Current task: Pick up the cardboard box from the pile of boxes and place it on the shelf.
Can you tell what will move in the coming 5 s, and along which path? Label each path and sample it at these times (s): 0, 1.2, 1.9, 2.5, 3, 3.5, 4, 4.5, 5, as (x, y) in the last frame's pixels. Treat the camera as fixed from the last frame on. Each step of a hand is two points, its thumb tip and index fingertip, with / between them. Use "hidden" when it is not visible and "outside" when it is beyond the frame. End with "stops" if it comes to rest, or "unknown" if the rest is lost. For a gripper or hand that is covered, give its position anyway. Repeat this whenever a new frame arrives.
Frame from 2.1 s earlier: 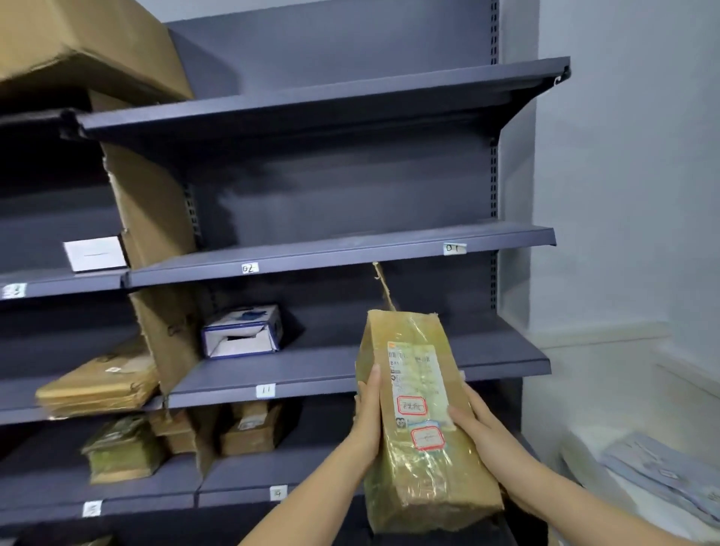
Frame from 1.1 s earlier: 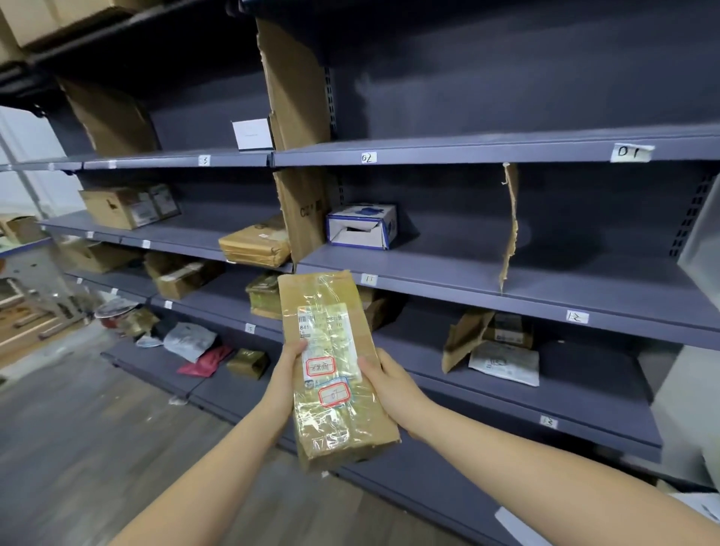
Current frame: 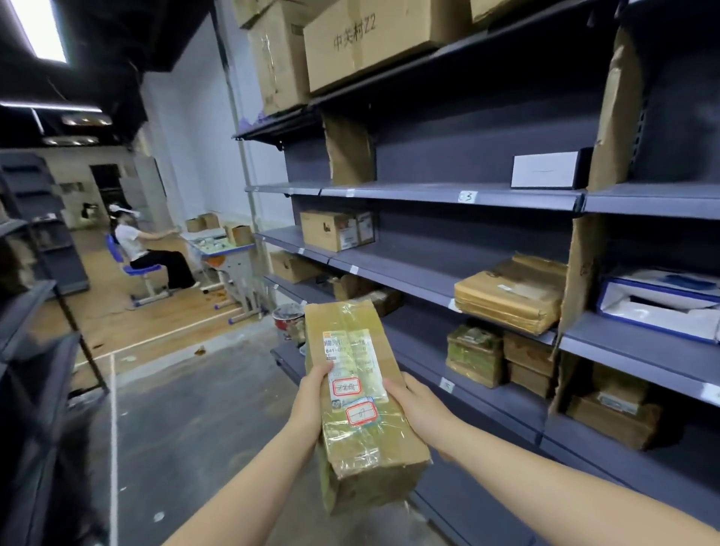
tape-wrapped long cardboard box: (360, 400) (220, 289) (198, 257) (219, 235) (231, 214) (246, 211) (254, 211) stops
left hand: (333, 365)/(347, 369) (201, 271)/(212, 277) (185, 244)/(194, 249) (212, 226)/(220, 231) (234, 208)/(238, 212) (253, 208)/(258, 211) (265, 208)/(267, 210) (269, 207)/(270, 208) (263, 205)/(262, 206)
right hand: (382, 375)/(375, 380) (228, 273)/(228, 277) (203, 245)/(210, 250) (230, 233)/(226, 236) (244, 208)/(251, 213) (262, 210)/(260, 212) (270, 208)/(269, 210) (276, 208)/(276, 211) (272, 207)/(276, 212)

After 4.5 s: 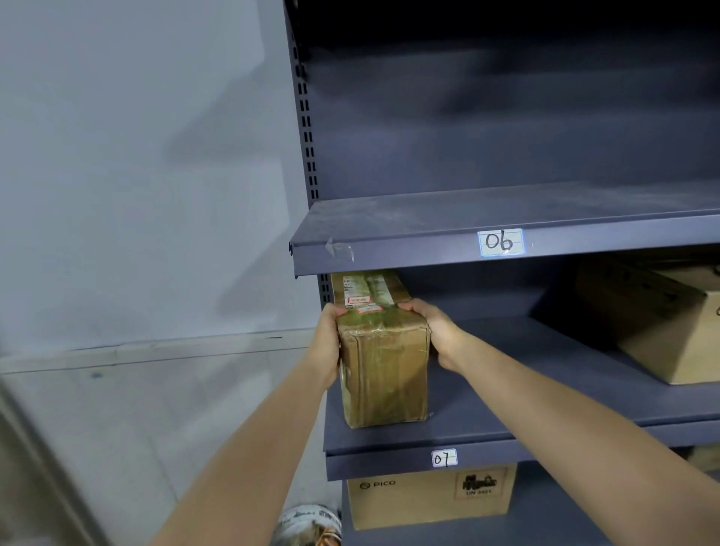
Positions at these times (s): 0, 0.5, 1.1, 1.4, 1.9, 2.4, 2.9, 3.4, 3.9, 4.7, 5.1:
tape-wrapped long cardboard box: (380, 349) (379, 354) (377, 385) (409, 407) (494, 446) hidden hidden hidden hidden hidden hidden
left hand: (345, 309)/(370, 313) (346, 310)/(360, 315) (347, 325)/(361, 330) (440, 363)/(428, 354) outside outside unknown
right hand: (399, 303)/(390, 314) (399, 303)/(399, 319) (462, 332)/(464, 328) (541, 363)/(544, 326) outside unknown

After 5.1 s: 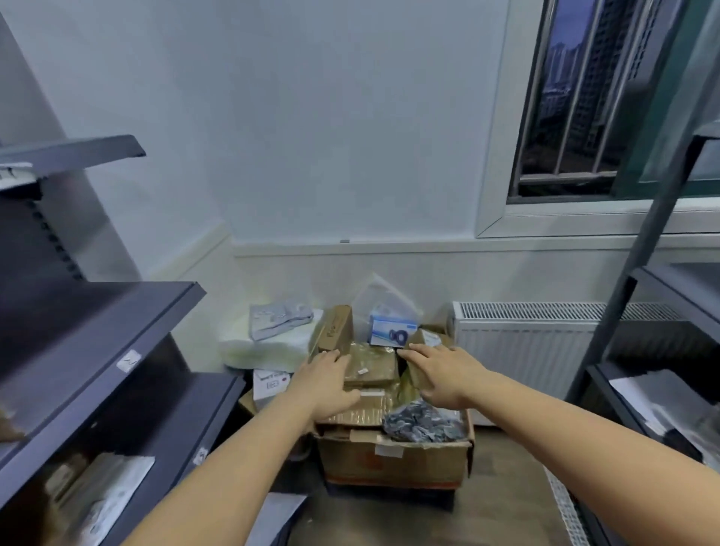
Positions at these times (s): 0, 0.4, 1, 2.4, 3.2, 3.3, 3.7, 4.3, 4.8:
flat printed cardboard box: (334, 332) (334, 332) (339, 336) (362, 310) (359, 271) (362, 270) (364, 269) (372, 262) (343, 256)
left hand: (359, 388)/(350, 349) (339, 320)/(335, 307) (348, 325)/(329, 306) (359, 294)/(343, 284) (334, 262)/(333, 241) (334, 262)/(332, 245) (332, 292)/(328, 258) (343, 278)/(326, 240) (329, 245)/(295, 256)
right hand: (418, 385)/(395, 343) (382, 320)/(371, 298) (374, 327)/(369, 315) (352, 274)/(369, 271) (373, 266)/(364, 237) (377, 268)/(365, 239) (386, 240)/(397, 244) (380, 237)/(410, 230) (361, 248)/(377, 255)

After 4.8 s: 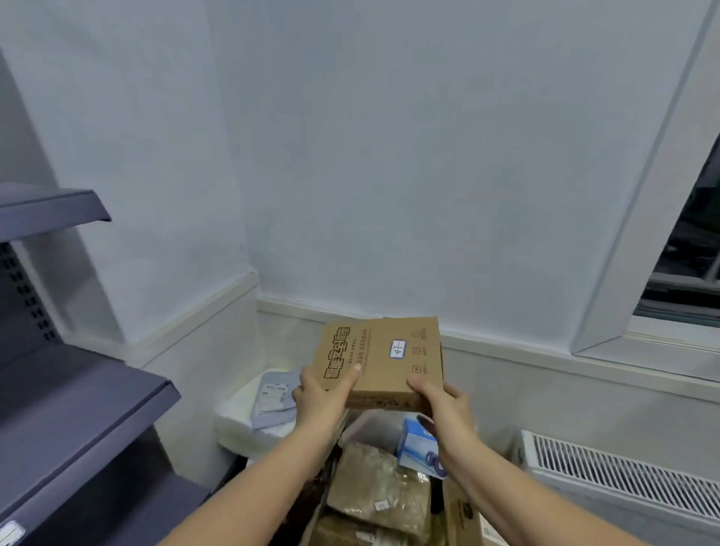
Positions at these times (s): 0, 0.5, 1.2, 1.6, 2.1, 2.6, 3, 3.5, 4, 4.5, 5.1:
flat printed cardboard box: (380, 360) (364, 389) outside hidden hidden hidden hidden hidden hidden hidden hidden
left hand: (358, 366)/(309, 363) (323, 376)/(296, 376) outside unknown
right hand: (406, 381)/(428, 386) (395, 400)/(389, 402) outside/(185, 537) unknown

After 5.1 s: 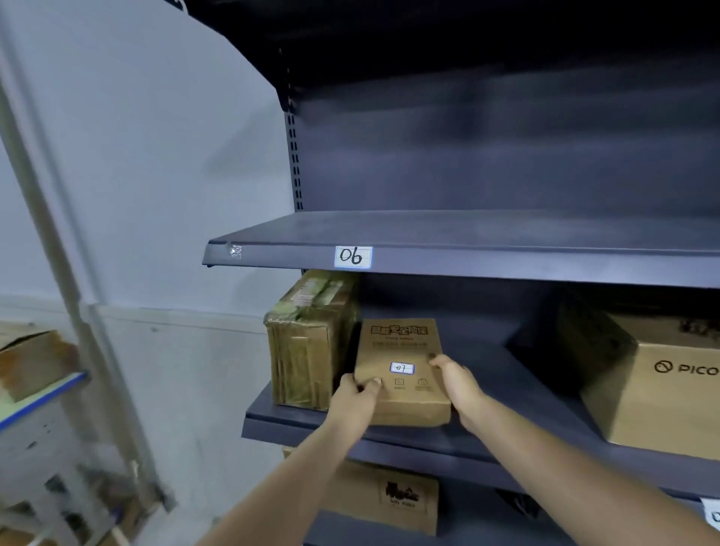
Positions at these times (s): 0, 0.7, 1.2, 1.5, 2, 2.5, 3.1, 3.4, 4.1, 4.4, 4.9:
flat printed cardboard box: (401, 369) (386, 350) (385, 345) (376, 342) (372, 362) hidden hidden hidden hidden hidden hidden
left hand: (376, 376)/(370, 382) (368, 358)/(354, 354) (374, 359)/(358, 341) (400, 344)/(401, 340) (651, 460)/(661, 444) unknown
right hand: (431, 360)/(431, 368) (409, 359)/(422, 352) (409, 356)/(428, 352) (425, 350)/(432, 344) outside unknown

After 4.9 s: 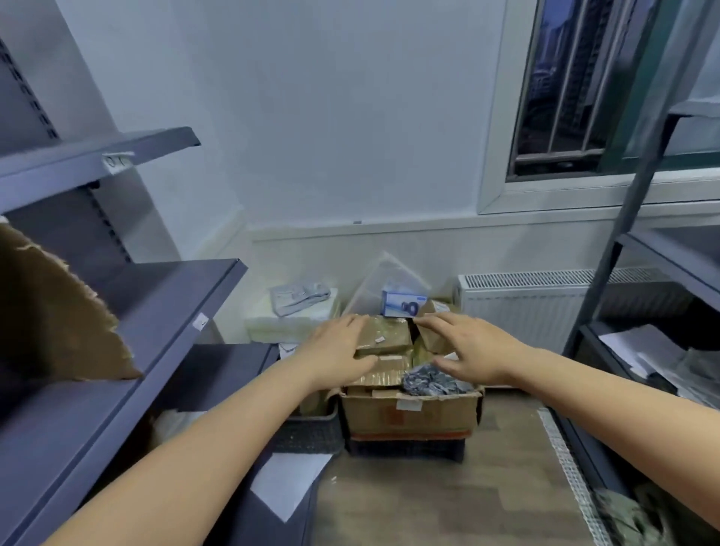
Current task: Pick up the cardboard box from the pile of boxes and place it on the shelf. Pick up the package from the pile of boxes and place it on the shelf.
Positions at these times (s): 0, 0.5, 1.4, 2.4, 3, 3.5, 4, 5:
grey plastic mailer package: (298, 297) (298, 297) (302, 292) (306, 292) (313, 248) (303, 250) (255, 323) hidden
left hand: (378, 355)/(372, 311) (349, 278)/(337, 267) (300, 283)/(290, 281) (309, 281)/(287, 281) (314, 235)/(283, 234) (310, 228)/(266, 220) (264, 304)/(208, 317) unknown
right hand: (426, 355)/(412, 314) (377, 272)/(365, 252) (328, 282)/(324, 273) (324, 264)/(328, 262) (340, 221)/(336, 208) (337, 228)/(318, 207) (297, 276)/(253, 257) unknown

